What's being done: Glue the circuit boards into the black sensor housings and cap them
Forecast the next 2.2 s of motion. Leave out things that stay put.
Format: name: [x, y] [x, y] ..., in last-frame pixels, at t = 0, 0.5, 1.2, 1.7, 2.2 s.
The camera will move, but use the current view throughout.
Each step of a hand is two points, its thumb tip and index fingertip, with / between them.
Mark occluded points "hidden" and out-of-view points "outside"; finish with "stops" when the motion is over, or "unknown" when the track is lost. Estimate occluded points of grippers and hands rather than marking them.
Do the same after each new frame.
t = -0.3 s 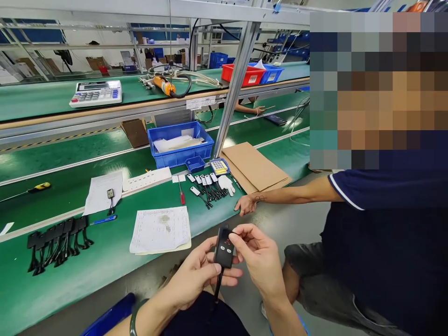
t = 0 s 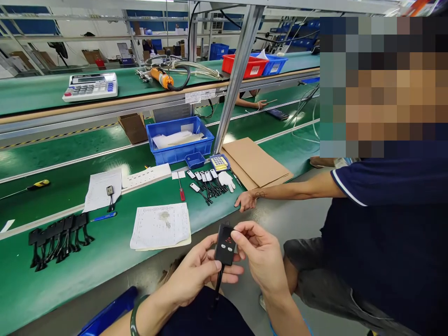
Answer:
black sensor housing with cable: [225, 245] [228, 245] [233, 251] [229, 250] [223, 243]
left hand: [229, 264]/[231, 239] [233, 263]/[233, 238] [238, 264]/[237, 240] [235, 264]/[234, 242] [220, 241]/[226, 239]
right hand: [232, 230]/[234, 233] [233, 231]/[236, 233] [238, 234]/[240, 238] [233, 232]/[236, 237] [221, 231]/[227, 213]

